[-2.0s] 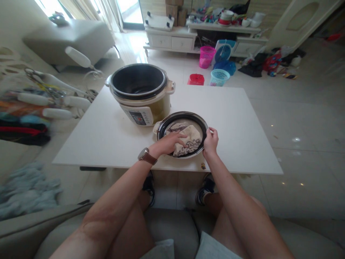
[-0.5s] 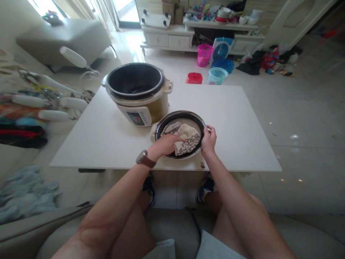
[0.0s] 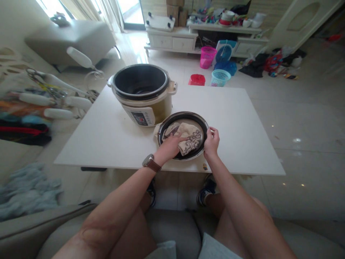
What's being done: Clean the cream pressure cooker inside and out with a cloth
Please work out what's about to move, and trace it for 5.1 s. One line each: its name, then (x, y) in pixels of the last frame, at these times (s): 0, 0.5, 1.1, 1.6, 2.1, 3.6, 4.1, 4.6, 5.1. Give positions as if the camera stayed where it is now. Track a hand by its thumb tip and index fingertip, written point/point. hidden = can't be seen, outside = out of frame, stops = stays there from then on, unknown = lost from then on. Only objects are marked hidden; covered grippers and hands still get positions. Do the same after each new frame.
round steel pressure cooker lid: (183, 136) (183, 135) (183, 135) (183, 135) (183, 135) hidden (183, 135) (185, 136) (215, 132)
beige and brown patterned cloth: (186, 137) (187, 134) (188, 135) (188, 135) (188, 134) (188, 135) (188, 136) (190, 131) (183, 117)
left hand: (174, 148)/(187, 139) (179, 144)/(193, 134) (177, 144)/(193, 137) (177, 145)/(193, 137) (177, 144)/(193, 137) (178, 145)/(193, 136) (179, 144)/(193, 133) (187, 134)/(189, 127) (177, 121)/(179, 117)

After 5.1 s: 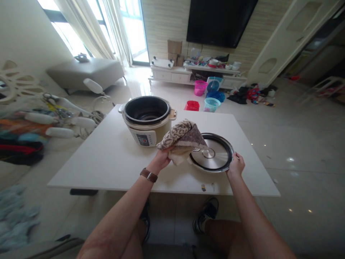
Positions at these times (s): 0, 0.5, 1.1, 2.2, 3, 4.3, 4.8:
round steel pressure cooker lid: (211, 153) (230, 150) stops
beige and brown patterned cloth: (182, 140) (172, 136) (174, 139) (181, 149) (179, 155) (203, 151) (203, 152)
left hand: (177, 143)/(179, 139) (170, 141)/(175, 138) (169, 140)/(175, 138) (175, 148)/(181, 144) (174, 152)/(178, 147) (135, 114)/(130, 110) (133, 103)/(128, 101)
right hand: (233, 151)/(234, 153) (249, 154)/(251, 156) (198, 158)/(199, 146) (200, 145)/(199, 145) (191, 150)/(186, 149) (208, 151)/(206, 149) (208, 151)/(205, 148)

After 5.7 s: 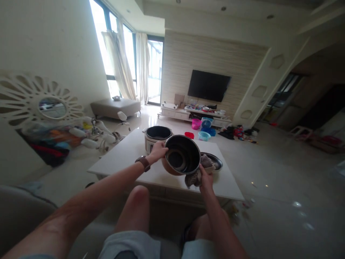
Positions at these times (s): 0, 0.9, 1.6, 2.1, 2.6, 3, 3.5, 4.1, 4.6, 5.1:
beige and brown patterned cloth: (202, 170) (202, 180) (189, 155) (182, 154) (188, 156) stops
bronze inner pot with black lining: (181, 155) (183, 168) (174, 160) stops
left hand: (167, 151)/(166, 150) (183, 168)/(177, 173) (164, 149)/(162, 155) (164, 151)/(164, 157) (166, 149)/(164, 156) stops
right hand: (200, 164)/(203, 163) (197, 175)/(202, 172) (187, 160)/(189, 157) (181, 162)/(181, 153) (185, 158)/(187, 158) stops

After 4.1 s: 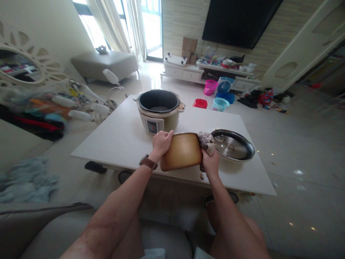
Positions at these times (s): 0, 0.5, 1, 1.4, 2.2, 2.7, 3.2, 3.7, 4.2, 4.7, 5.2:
beige and brown patterned cloth: (206, 142) (207, 142) (207, 142) (207, 142) (199, 141) (206, 141) stops
right hand: (202, 147)/(204, 144) (202, 147)/(204, 144) (202, 147)/(204, 144) (202, 147)/(204, 144) (195, 155)/(195, 143) (202, 148)/(204, 143) stops

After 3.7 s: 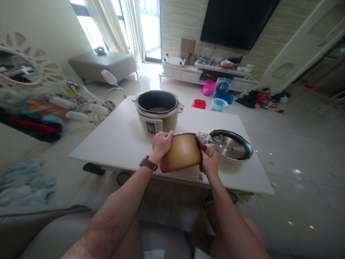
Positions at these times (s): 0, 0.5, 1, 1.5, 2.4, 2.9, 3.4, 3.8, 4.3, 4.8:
beige and brown patterned cloth: (205, 142) (205, 142) (205, 142) (205, 142) (205, 142) (205, 142) (207, 142) (192, 145) (208, 144) (198, 141)
left hand: (171, 131)/(171, 143) (171, 131)/(171, 143) (171, 131)/(171, 142) (171, 131)/(171, 142) (171, 131)/(172, 142) (171, 131)/(171, 143) (177, 135)/(168, 142) stops
right hand: (201, 149)/(203, 145) (201, 148)/(203, 145) (201, 149)/(203, 145) (202, 148)/(203, 145) (201, 149)/(203, 146) (201, 148)/(203, 145) (203, 148)/(204, 145) (193, 160)/(188, 146) (204, 148)/(205, 145) (196, 153)/(196, 142)

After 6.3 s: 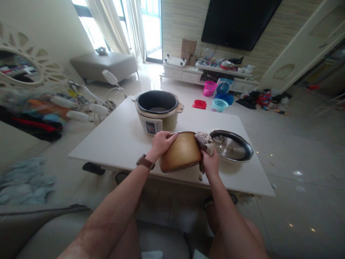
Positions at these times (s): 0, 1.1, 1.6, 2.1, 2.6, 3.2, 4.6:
beige and brown patterned cloth: (204, 142) (191, 145) (203, 141) (190, 144) (195, 141) (200, 141) (195, 141)
right hand: (201, 148)/(203, 143) (192, 158)/(188, 145) (199, 148)/(202, 142) (191, 159)/(186, 145) (195, 155)/(193, 142) (197, 152)/(197, 142) (195, 154)/(194, 142)

